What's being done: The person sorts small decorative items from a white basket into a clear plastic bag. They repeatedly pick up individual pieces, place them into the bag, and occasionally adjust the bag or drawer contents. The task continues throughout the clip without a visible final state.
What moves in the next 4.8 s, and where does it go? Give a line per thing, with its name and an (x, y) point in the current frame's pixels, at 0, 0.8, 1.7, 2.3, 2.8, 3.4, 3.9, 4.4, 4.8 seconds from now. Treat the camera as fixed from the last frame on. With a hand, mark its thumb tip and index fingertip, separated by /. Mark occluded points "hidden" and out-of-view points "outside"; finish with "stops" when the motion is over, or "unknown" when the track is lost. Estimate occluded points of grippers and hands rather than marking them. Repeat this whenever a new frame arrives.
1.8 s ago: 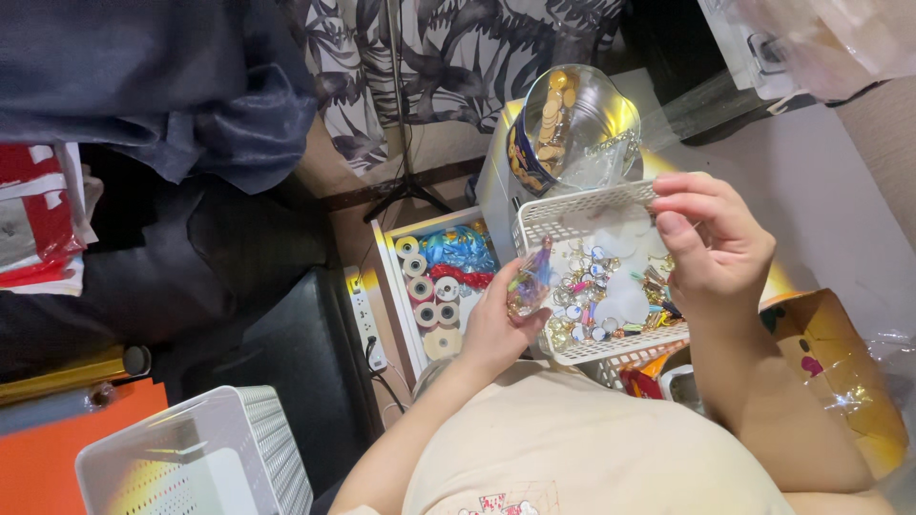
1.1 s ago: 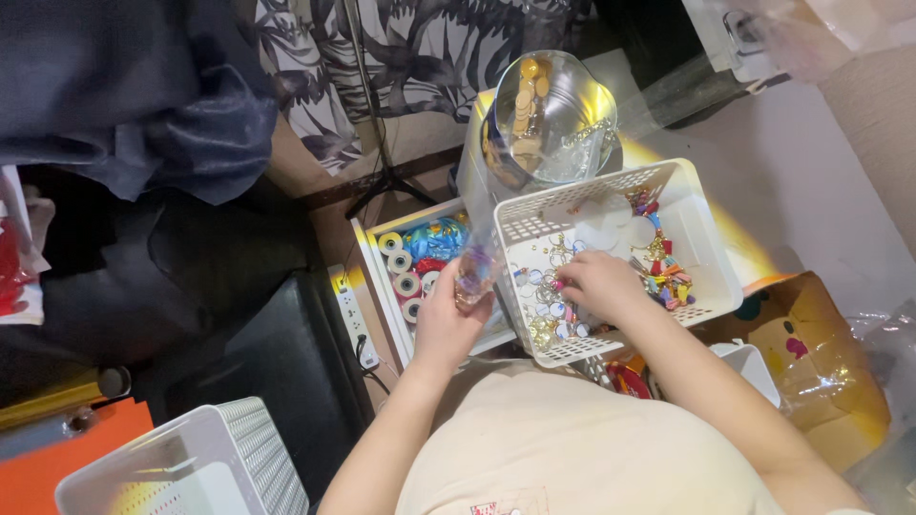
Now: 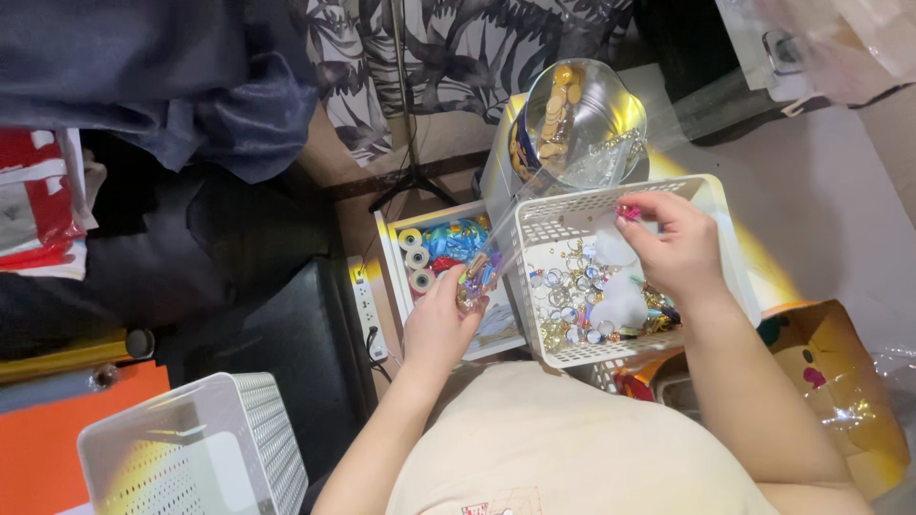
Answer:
clear plastic bag of tassels: (484, 269) (491, 298) (455, 299) (470, 294) (506, 297) (534, 295) (546, 302) (537, 306) (496, 267)
pink tassel: (628, 213) (560, 262) (458, 289) (486, 281) (529, 282) (559, 286) (571, 292) hidden hidden
orange tassel: hidden hidden hidden hidden (660, 282) (642, 232) (637, 224) (563, 288) hidden
left hand: (488, 302)/(466, 265) (485, 327)/(469, 287) (451, 337)/(436, 289) (466, 330)/(447, 285) (505, 333)/(482, 285) (527, 326)/(505, 288) (542, 334)/(519, 290) (557, 326)/(529, 281) (518, 307)/(491, 276)
right hand: (622, 222)/(622, 202) (585, 246)/(583, 240) (612, 307)/(604, 290) (659, 305)/(659, 292) (670, 280)/(661, 262) (652, 235)/(660, 213) (651, 219)/(658, 208) (687, 267)/(680, 247) (644, 287)/(631, 275)

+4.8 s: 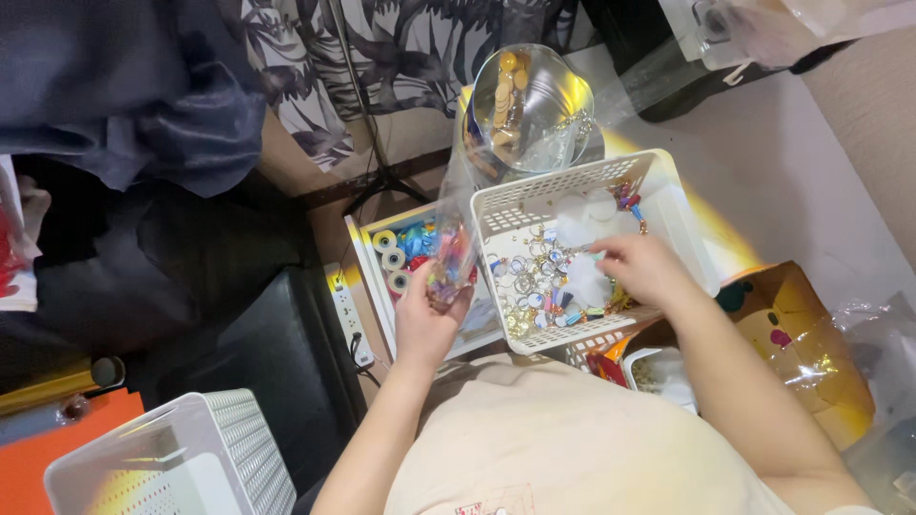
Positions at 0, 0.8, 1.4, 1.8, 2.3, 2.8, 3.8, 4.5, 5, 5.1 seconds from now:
clear plastic bag of tassels: (452, 255) (453, 275) (478, 280) (480, 280) (452, 273) (440, 272) (468, 271) (487, 274) (494, 282) (493, 281)
navy tassel: (565, 300) (548, 305) (574, 217) (523, 239) hidden hidden hidden hidden hidden hidden
royal blue tassel: hidden hidden hidden hidden hidden hidden (548, 196) (535, 223) (532, 259) (530, 259)
left hand: (478, 292)/(448, 264) (464, 310)/(431, 277) (471, 312)/(456, 276) (474, 315)/(460, 278) (461, 297)/(438, 267) (460, 303)/(425, 270) (464, 305)/(449, 271) (489, 315)/(465, 274) (492, 304)/(466, 264) (491, 305)/(464, 263)
right hand: (603, 262)/(591, 251) (549, 304)/(552, 298) (582, 217)/(576, 205) (543, 217)/(538, 210) (628, 227)/(624, 219) (558, 306)/(559, 305) (569, 187)/(564, 182) (578, 220)/(559, 226) (541, 265)/(538, 245) (555, 262)/(555, 262)

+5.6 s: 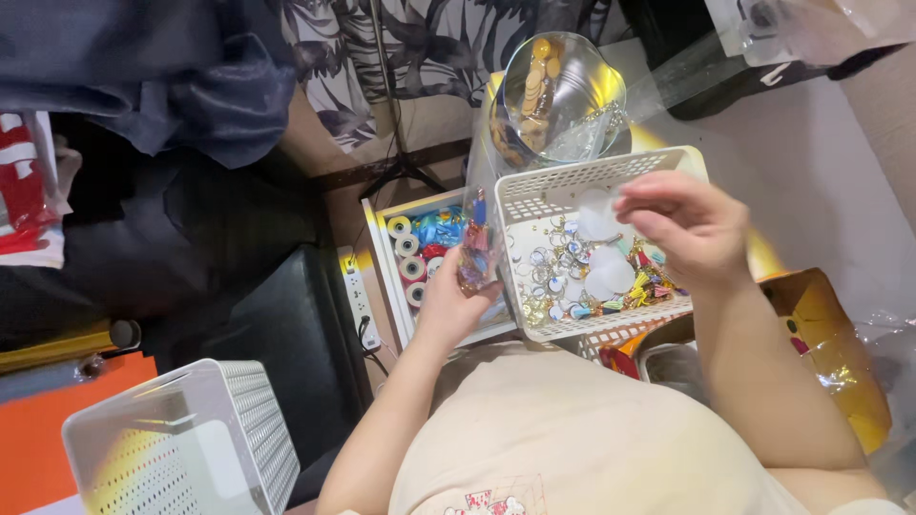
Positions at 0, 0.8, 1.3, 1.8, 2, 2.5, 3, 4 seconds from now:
clear plastic bag of tassels: (477, 240) (448, 245) (455, 250) (478, 256) (494, 260) (510, 252) (526, 263) (488, 253)
royal blue tassel: (478, 209) (456, 225) (463, 231) (496, 232) (514, 238) (523, 235) hidden hidden
pale blue tassel: hidden hidden hidden (609, 256) (602, 198) (537, 214) hidden hidden
left hand: (505, 290)/(480, 252) (469, 283)/(438, 250) (474, 287)/(444, 248) (480, 294)/(465, 248) (483, 300)/(479, 256) (505, 295)/(487, 247) (514, 287)/(501, 243) (505, 293)/(491, 255)
right hand: (634, 216)/(636, 195) (587, 318)/(583, 312) (617, 278)/(616, 280) (618, 265)/(615, 248) (612, 211)/(613, 203) (594, 177)/(582, 160) (568, 261)/(560, 246) (640, 218)/(631, 206)

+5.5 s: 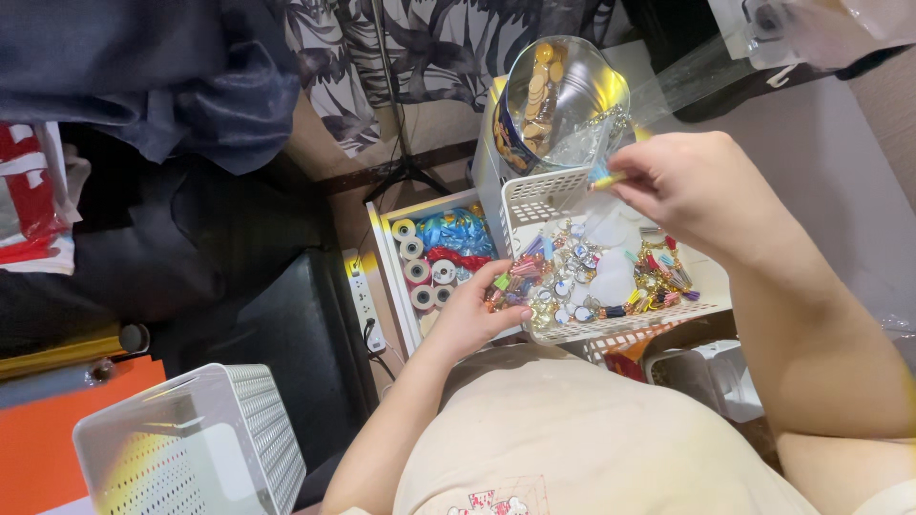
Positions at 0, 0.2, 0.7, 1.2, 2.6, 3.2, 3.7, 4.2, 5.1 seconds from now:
clear plastic bag of tassels: (527, 272) (527, 268) (535, 269) (542, 267) (501, 277) (509, 280) (517, 285) (516, 293) (475, 274)
bunch of yellow, blue and purple tassels: (603, 176) (591, 182) (576, 213) (571, 233) (523, 210) (535, 222) (555, 232) (554, 234) hidden
bunch of mint and red tassels: hidden hidden hidden hidden hidden (651, 239) (596, 192) (578, 208) hidden
left hand: (529, 312)/(513, 263) (529, 312)/(515, 264) (540, 312)/(536, 269) (537, 311)/(537, 266) (489, 268)/(508, 267) (490, 264)/(511, 265) (507, 277)/(524, 275) (502, 274)/(527, 272) (479, 293)/(480, 270)
right hand: (613, 187)/(622, 179) (616, 199)/(614, 184) (631, 161)/(639, 153) (604, 242)/(598, 240) (635, 261)/(650, 260) (655, 250)/(660, 241) (604, 195)/(582, 197) (604, 204)/(620, 216) (651, 250)/(645, 246)

